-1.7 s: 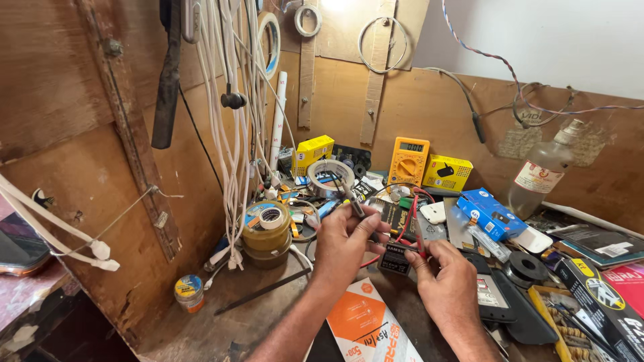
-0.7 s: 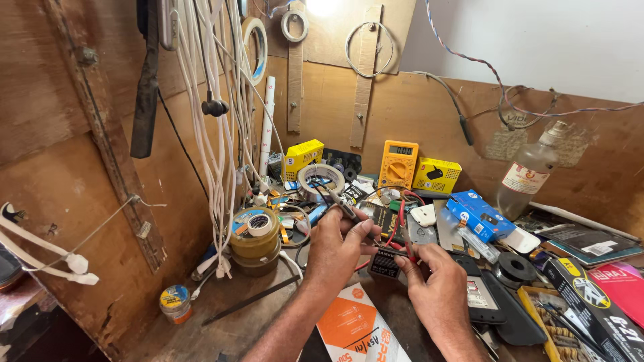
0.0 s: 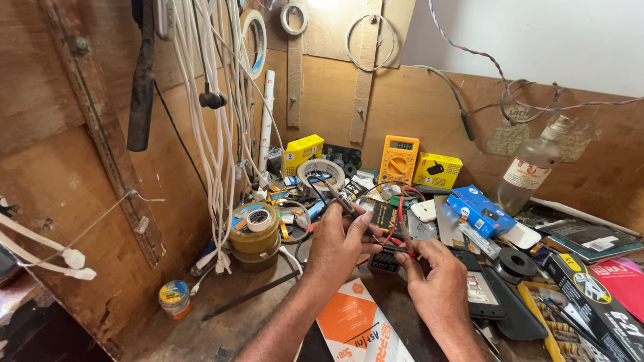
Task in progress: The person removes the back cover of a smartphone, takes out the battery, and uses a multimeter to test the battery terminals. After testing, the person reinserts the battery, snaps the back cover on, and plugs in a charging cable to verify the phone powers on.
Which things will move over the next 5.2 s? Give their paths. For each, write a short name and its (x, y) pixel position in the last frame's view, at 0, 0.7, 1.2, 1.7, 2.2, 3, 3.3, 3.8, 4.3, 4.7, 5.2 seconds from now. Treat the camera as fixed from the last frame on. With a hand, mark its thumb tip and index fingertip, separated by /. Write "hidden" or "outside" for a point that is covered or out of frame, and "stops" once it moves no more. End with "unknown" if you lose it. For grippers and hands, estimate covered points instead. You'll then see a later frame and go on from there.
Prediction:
red multimeter probe: (408, 240) (442, 235) (430, 235) (430, 235) (428, 232) (427, 235) stops
right hand: (399, 256)/(410, 251) (423, 237)/(420, 234) (405, 239)/(404, 233) (405, 239)/(403, 233) stops

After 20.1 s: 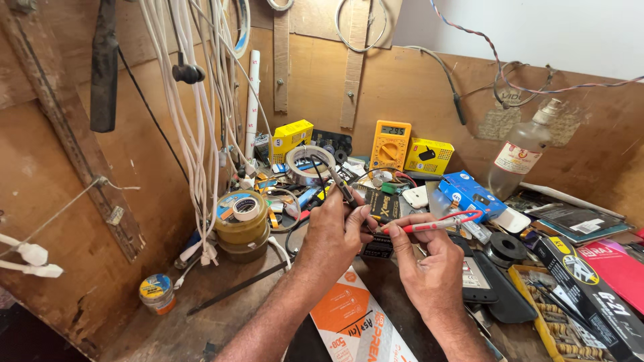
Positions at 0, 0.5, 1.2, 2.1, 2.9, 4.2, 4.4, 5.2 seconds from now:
red multimeter probe: (420, 226) (419, 226) (418, 224) (418, 225) (420, 223) (419, 225) (435, 219) (390, 212)
right hand: (392, 228)/(395, 226) (392, 228)/(395, 226) (392, 225)/(397, 224) (392, 226)/(395, 224) (393, 225)/(397, 225) (392, 227)/(395, 226) (413, 215)/(410, 216) (377, 242)/(383, 230)

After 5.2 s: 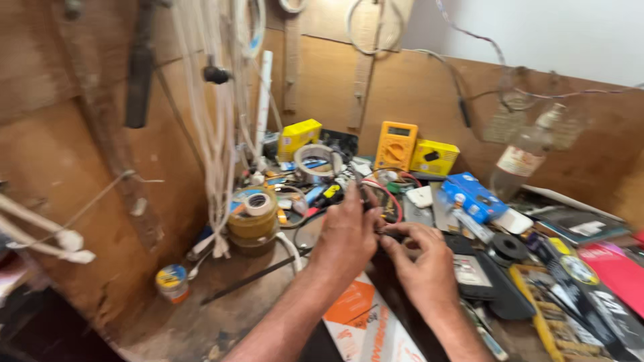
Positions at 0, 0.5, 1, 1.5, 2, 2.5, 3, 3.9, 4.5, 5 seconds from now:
Samsung phone battery: (385, 246) (476, 247) (498, 237) (517, 239) (516, 242) (510, 240) (443, 229) (434, 239) (399, 229) (384, 236)
black multimeter probe: (360, 193) (322, 179) (312, 233) stops
red multimeter probe: (400, 212) (375, 207) (375, 207) (375, 207) (375, 207) hidden hidden hidden hidden hidden
black smartphone with open back: (469, 270) (469, 270) (469, 270) (476, 248) (472, 248) (410, 221) (376, 221) (372, 215) (380, 218) (380, 220)
left hand: (377, 212)/(369, 199) (358, 195)/(337, 207) (406, 224)/(384, 229) (468, 263)/(424, 231) (463, 262)/(440, 250) (399, 214)/(398, 210) (355, 201)/(391, 207) (357, 201)/(393, 204) (364, 204)/(393, 208) (365, 205)/(391, 212)
right hand: (386, 240)/(391, 229) (503, 234)/(499, 237) (484, 233)/(513, 237) (507, 227)/(528, 237) (504, 230)/(526, 239) (500, 229)/(520, 237) (439, 235)/(450, 221) (445, 242)/(439, 225) (409, 227)/(412, 215) (395, 233)/(398, 224)

